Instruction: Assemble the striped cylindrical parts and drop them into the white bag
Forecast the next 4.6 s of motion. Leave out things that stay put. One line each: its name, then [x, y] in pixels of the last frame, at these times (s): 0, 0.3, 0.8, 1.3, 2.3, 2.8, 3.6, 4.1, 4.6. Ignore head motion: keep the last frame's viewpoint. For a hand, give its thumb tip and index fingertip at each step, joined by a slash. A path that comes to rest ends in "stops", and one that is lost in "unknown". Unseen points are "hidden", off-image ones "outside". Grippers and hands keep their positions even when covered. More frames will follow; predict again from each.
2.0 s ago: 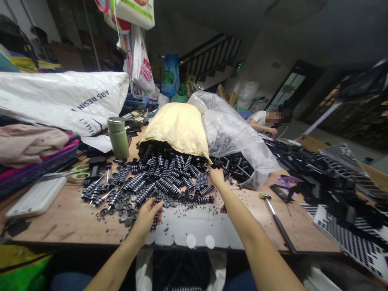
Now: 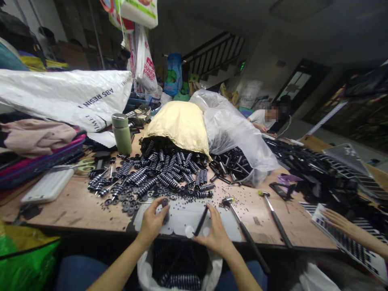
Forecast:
small hammer with black grip: [245, 232] [245, 232] [245, 232] [245, 232] [237, 228] [214, 225] [191, 237] [238, 222] [244, 226]
striped cylindrical part: [162, 206] [172, 211] [178, 218] [190, 213] [187, 211] [183, 215] [186, 212] [185, 243] hidden
black plastic strip: [201, 221] [193, 217] [182, 215] [192, 208] hidden hidden hidden hidden hidden
left hand: [167, 206]/[166, 201] [176, 191]/[180, 187] [185, 198]/[187, 198] [193, 211]/[196, 202] [180, 215]/[191, 209] [200, 233]/[194, 209] [194, 231]/[194, 211] [165, 191]/[163, 184] [155, 180]/[155, 178]
right hand: [196, 237]/[207, 204] [188, 238]/[197, 196] [179, 238]/[186, 194] [183, 234]/[193, 199] [237, 227]/[234, 238] [216, 226]/[212, 238] [193, 235]/[192, 245] [237, 222]/[239, 230] [219, 177]/[214, 176]

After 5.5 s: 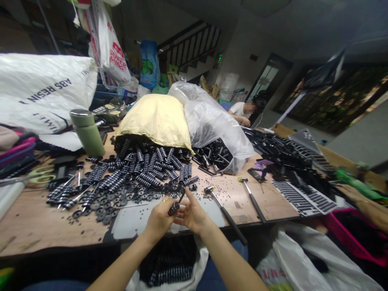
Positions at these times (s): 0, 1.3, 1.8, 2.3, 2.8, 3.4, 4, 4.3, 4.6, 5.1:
small hammer with black grip: [226, 213] [226, 213] [226, 213] [225, 214] [212, 220] [179, 232] [174, 237] [216, 213] [220, 208] [224, 214]
striped cylindrical part: [173, 209] [171, 224] [179, 221] [175, 212] [174, 211] [167, 218] [169, 213] [182, 230] hidden hidden
black plastic strip: [181, 198] [175, 222] [181, 221] hidden hidden hidden hidden hidden hidden hidden
left hand: [176, 208]/[179, 208] [177, 203]/[179, 207] [180, 214]/[183, 205] [166, 220]/[181, 210] [168, 216]/[178, 209] [188, 234]/[179, 209] [181, 225]/[179, 206] [177, 223]/[183, 211] [150, 185]/[160, 177] [157, 183]/[159, 177]
right hand: [187, 189]/[176, 203] [166, 249]/[177, 198] [172, 243]/[179, 199] [218, 212]/[221, 208] [211, 219]/[209, 227] [188, 232]/[185, 242] [185, 233]/[185, 244] [220, 210]/[221, 218] [216, 194]/[217, 194] [197, 171]/[198, 171]

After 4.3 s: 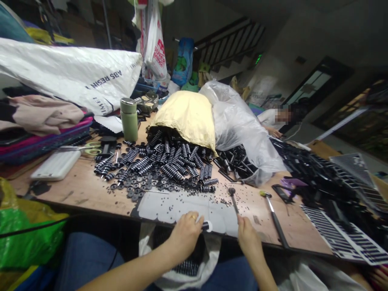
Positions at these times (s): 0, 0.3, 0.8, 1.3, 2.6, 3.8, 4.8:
small hammer with black grip: [239, 218] [243, 215] [248, 222] [248, 222] [248, 222] [247, 221] [196, 232]
striped cylindrical part: hidden hidden [180, 171] [184, 194] [181, 211] [193, 203] [191, 203]
black plastic strip: hidden hidden [219, 170] [193, 198] [186, 211] hidden hidden
left hand: [195, 217]/[202, 207] [175, 174]/[184, 169] [182, 174]/[184, 169] [194, 191]/[189, 193] [189, 191]/[191, 192] [185, 207]/[194, 203] [196, 227]/[196, 204]
right hand: [239, 217]/[237, 225] [235, 200]/[236, 200] [220, 172]/[220, 172] [189, 220]/[194, 179] [177, 235]/[191, 190] [244, 218]/[245, 226] [199, 234]/[196, 243]

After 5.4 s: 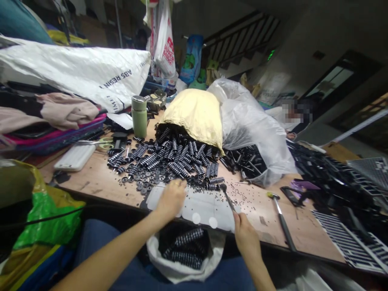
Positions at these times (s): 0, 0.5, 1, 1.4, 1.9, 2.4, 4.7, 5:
small hammer with black grip: [235, 213] [235, 210] [239, 221] stops
striped cylindrical part: hidden hidden [162, 164] [160, 194] [181, 189] [183, 196] hidden [187, 206]
left hand: [184, 189]/[185, 182] [166, 153]/[164, 152] [167, 164]/[166, 159] [156, 197]/[160, 195] [185, 193]/[186, 189] [188, 197]/[191, 191] [188, 214]/[191, 206] [193, 209]/[196, 202]
right hand: [235, 214]/[234, 221] [225, 195]/[227, 194] [202, 189]/[202, 184] [171, 208]/[172, 190] [189, 185]/[187, 182] [192, 188]/[194, 185] [178, 195]/[179, 186] [194, 206]/[195, 202]

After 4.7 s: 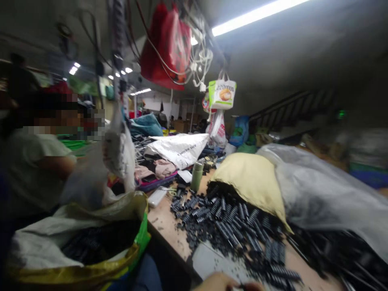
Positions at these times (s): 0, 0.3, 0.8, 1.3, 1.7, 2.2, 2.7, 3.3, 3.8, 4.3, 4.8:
striped cylindrical part: hidden [237, 278] [226, 253] [238, 259] [230, 249] [230, 248] [231, 247] [229, 253] [236, 258] [239, 254] [245, 275]
black plastic strip: hidden hidden hidden hidden hidden hidden hidden hidden [331, 272] [271, 285] outside
left hand: [239, 285]/[242, 279] [245, 285]/[249, 280] [235, 254]/[236, 258] [244, 262]/[245, 253] [234, 252]/[236, 246] [235, 251]/[236, 245] [233, 251]/[234, 242] [234, 238]/[235, 241] [250, 251]/[247, 256] [254, 260]/[249, 261] outside
right hand: [227, 255]/[228, 245] [247, 282]/[247, 277] [250, 265]/[249, 251] [249, 252]/[243, 254] [243, 247]/[241, 240] [238, 241]/[234, 243] [245, 249]/[240, 242] [312, 276]/[307, 270] [344, 287]/[345, 288] outside/[269, 290] outside/[264, 272]

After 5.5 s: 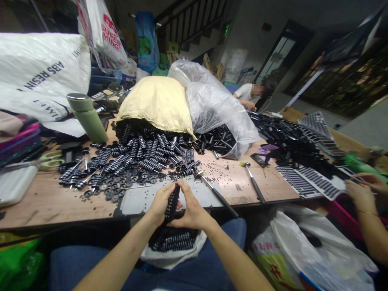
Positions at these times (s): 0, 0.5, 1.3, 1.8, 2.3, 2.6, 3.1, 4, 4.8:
small hammer with black grip: [217, 194] [217, 194] [204, 208] [182, 215] [177, 207] [185, 200] [221, 191] [222, 197] [222, 197]
striped cylindrical part: [170, 204] [173, 204] [175, 191] [175, 193] [171, 187] hidden hidden hidden hidden
striped cylindrical part: hidden hidden hidden hidden hidden hidden hidden [167, 182] [151, 187]
left hand: [178, 185]/[180, 187] [177, 186]/[182, 189] [171, 198]/[182, 191] [183, 207]/[183, 191] [184, 200]/[181, 182] [179, 195]/[181, 185] [147, 158]/[139, 161] [168, 183]/[169, 177] [156, 186]/[157, 179]
right hand: [171, 223]/[178, 182] [170, 220]/[179, 184] [205, 206]/[204, 214] [182, 211]/[182, 220] [178, 205]/[177, 211] [187, 199]/[188, 206] [217, 187]/[220, 187] [175, 175]/[175, 169] [164, 182]/[159, 178]

